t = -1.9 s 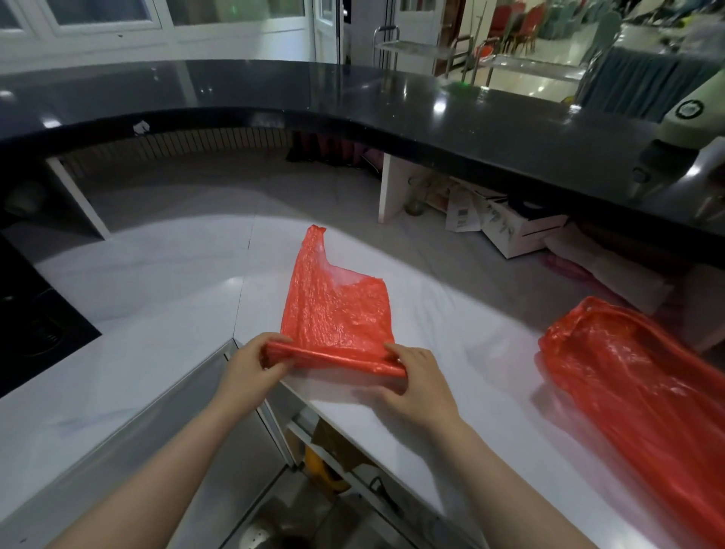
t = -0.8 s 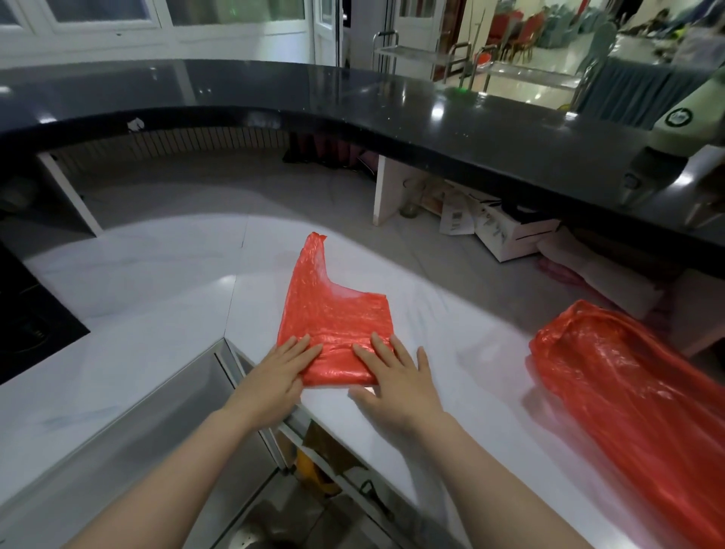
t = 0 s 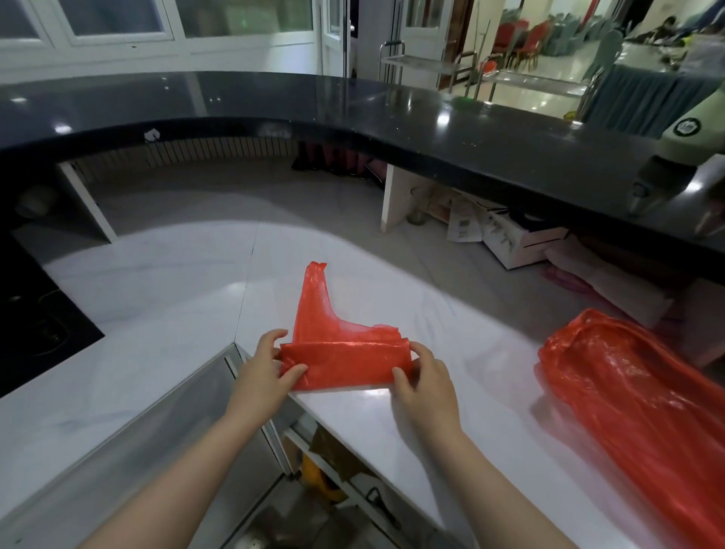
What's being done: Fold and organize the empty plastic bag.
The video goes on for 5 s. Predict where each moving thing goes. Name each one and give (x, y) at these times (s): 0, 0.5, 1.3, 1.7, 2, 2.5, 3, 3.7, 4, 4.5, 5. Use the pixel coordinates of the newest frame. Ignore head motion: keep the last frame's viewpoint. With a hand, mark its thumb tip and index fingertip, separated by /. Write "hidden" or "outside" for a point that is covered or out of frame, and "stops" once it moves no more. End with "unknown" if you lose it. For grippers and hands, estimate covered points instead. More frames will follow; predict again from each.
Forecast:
red plastic bag: (342, 355) (342, 355) (350, 356) (354, 364) (361, 372) (347, 368) (358, 366) (366, 361) (367, 349) (362, 326) (348, 327)
left hand: (306, 361)/(289, 329) (316, 370)/(329, 336) (308, 356)/(307, 347) (307, 362)/(308, 323) (322, 371)/(335, 340) (325, 388)/(322, 334) (317, 351)/(312, 338) (363, 382)/(356, 329) (354, 359)/(356, 314) (376, 344)/(393, 282) (514, 417)/(564, 371)
right hand: (393, 368)/(401, 343) (360, 392)/(365, 347) (405, 367)/(406, 359) (399, 368)/(409, 341) (402, 361)/(403, 343) (377, 390)/(372, 349) (412, 362)/(419, 355) (370, 379)/(374, 340) (376, 367)/(379, 331) (430, 361)/(446, 332) outside

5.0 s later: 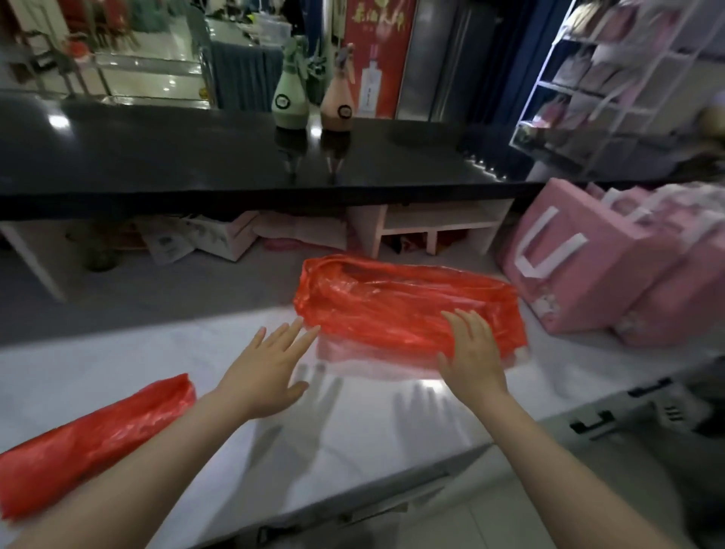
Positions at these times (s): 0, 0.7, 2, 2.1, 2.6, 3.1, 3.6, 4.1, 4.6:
red plastic bag: (408, 308) (375, 303) (322, 385) (325, 377) (322, 358) (339, 374) (344, 384) (368, 398) (375, 412)
left hand: (310, 375)/(317, 318) (308, 362)/(269, 307) (273, 463)/(262, 473) (279, 456)/(261, 479) (165, 458)/(174, 431) (180, 475)/(177, 442) (133, 506)/(141, 455) (211, 544)/(219, 462) (195, 496)/(215, 439)
right hand: (440, 352)/(445, 313) (400, 295)/(398, 305) (396, 438)/(389, 425) (403, 424)/(394, 406) (472, 385)/(460, 367) (500, 406)/(484, 383) (524, 409)/(521, 390) (532, 448)/(530, 450) (488, 425)/(474, 424)

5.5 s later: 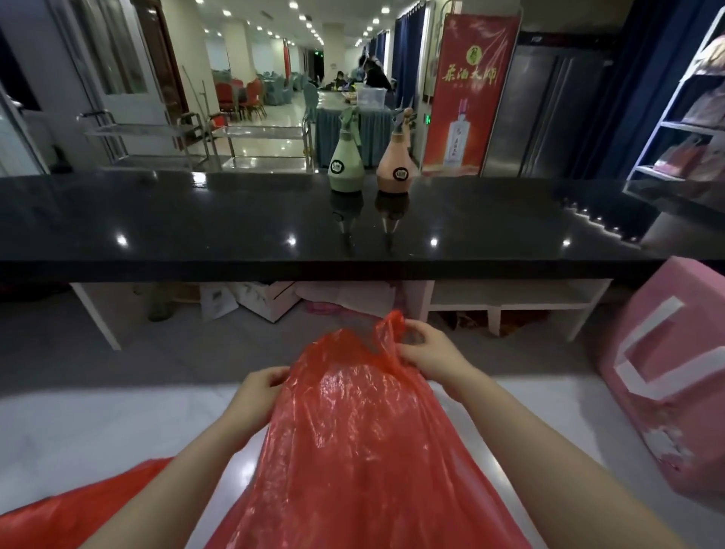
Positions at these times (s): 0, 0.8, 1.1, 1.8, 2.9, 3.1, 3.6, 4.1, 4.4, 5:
red plastic bag: (362, 453) (362, 443) (363, 450) (353, 473) (364, 479) (361, 476) (374, 479) (359, 482) (363, 493) (373, 499)
left hand: (295, 379)/(310, 375) (267, 363)/(270, 367) (247, 354)/(249, 357) (216, 371)/(224, 375) (303, 382)/(293, 358) (303, 400)/(291, 359) (303, 397)/(294, 360) (267, 450)/(269, 405) (286, 495)/(272, 435) outside/(262, 488)
right hand: (390, 347)/(394, 326) (496, 374)/(489, 365) (515, 384)/(517, 369) (520, 373)/(539, 363) (430, 367)/(434, 349) (411, 393)/(425, 360) (437, 380)/(461, 357) (387, 472)/(399, 409) (391, 511)/(415, 440) outside/(439, 518)

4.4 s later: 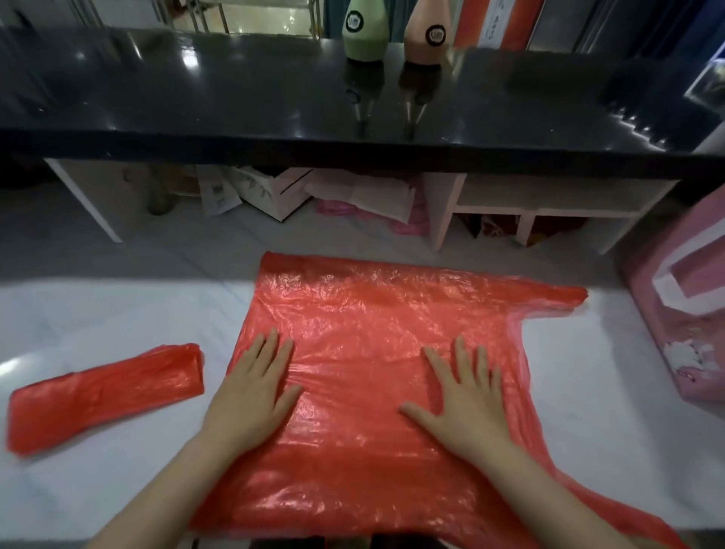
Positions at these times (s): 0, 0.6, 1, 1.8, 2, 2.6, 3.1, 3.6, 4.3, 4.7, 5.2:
red plastic bag: (374, 385) (384, 391) (388, 403) (367, 399) (363, 402) (369, 390) (386, 388) (401, 401) (430, 413) (398, 417) (387, 424)
left hand: (299, 383)/(284, 330) (279, 433)/(275, 376) (288, 500)/(279, 418) (263, 501)/(262, 423) (247, 475)/(247, 415) (263, 449)/(272, 393) (281, 419)/(277, 360) (281, 442)/(283, 383) (280, 520)/(273, 422) outside/(230, 437) (226, 540)/(214, 442)
right hand: (401, 402)/(428, 341) (447, 444)/(449, 410) (522, 501)/(526, 446) outside/(570, 480) (627, 544)/(610, 503) (647, 532)/(633, 497) (659, 545)/(656, 525) outside/(635, 512) outside/(696, 538) outside outside

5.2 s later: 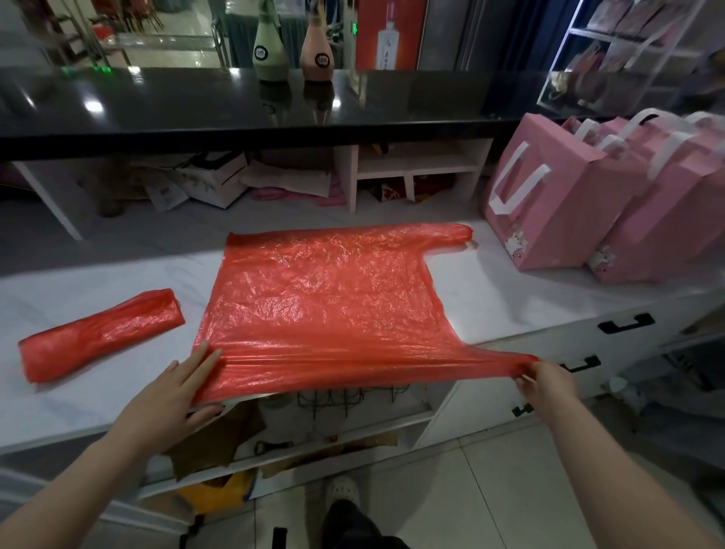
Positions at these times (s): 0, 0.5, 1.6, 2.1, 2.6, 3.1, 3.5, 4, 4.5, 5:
red plastic bag: (328, 309) (315, 307) (303, 295) (319, 309) (305, 299) (313, 306) (306, 307) (303, 306) (304, 301) (307, 296)
left hand: (224, 404)/(204, 340) (176, 392)/(189, 375) (153, 294)/(163, 312) (185, 350)/(190, 356) (174, 314)/(176, 317) (186, 333)/(190, 344) (177, 317)/(182, 324) (178, 325)/(184, 325) (176, 323)/(182, 334) (179, 318)/(167, 317)
right hand: (527, 372)/(524, 360) (529, 353)/(527, 352) (424, 295)/(425, 298) (426, 292)/(431, 302) (427, 286)/(422, 305) (417, 290)/(413, 293) (416, 299)/(411, 303) (414, 287)/(416, 299) (412, 286)/(412, 301) (414, 286)/(415, 296)

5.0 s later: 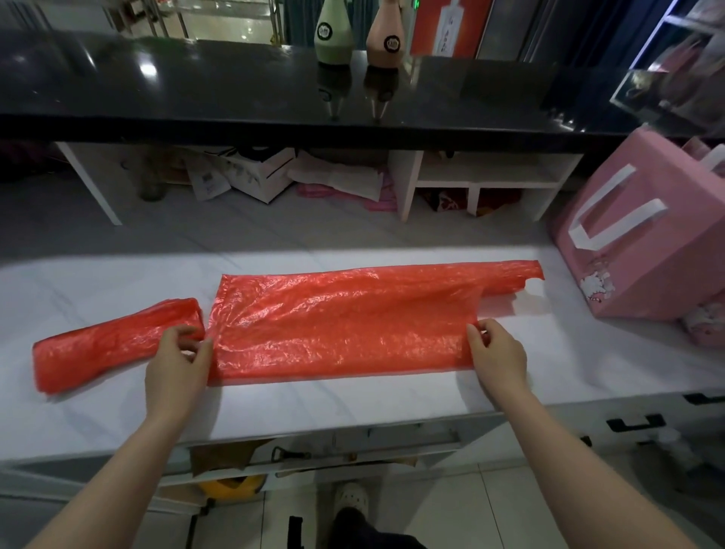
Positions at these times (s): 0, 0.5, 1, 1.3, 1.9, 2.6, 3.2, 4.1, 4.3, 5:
red plastic bag: (349, 323) (354, 320) (351, 318) (349, 317) (352, 318) (365, 305) (354, 315) (346, 352) (321, 356) (321, 350)
left hand: (210, 334)/(197, 329) (227, 344)/(221, 327) (311, 313)/(295, 280) (310, 314)/(291, 280) (308, 310)/(289, 275) (321, 299)/(304, 266) (318, 314)/(297, 283) (233, 380)/(236, 363) (210, 399)/(210, 385) (214, 496)/(234, 406)
right hand: (471, 325)/(471, 334) (468, 316)/(476, 316) (462, 315)/(471, 321) (402, 306)/(408, 280) (427, 283)/(443, 262) (447, 265)/(475, 248) (400, 317)/(414, 309) (372, 391)/(384, 357) (351, 389)/(361, 356) (377, 339)/(383, 305)

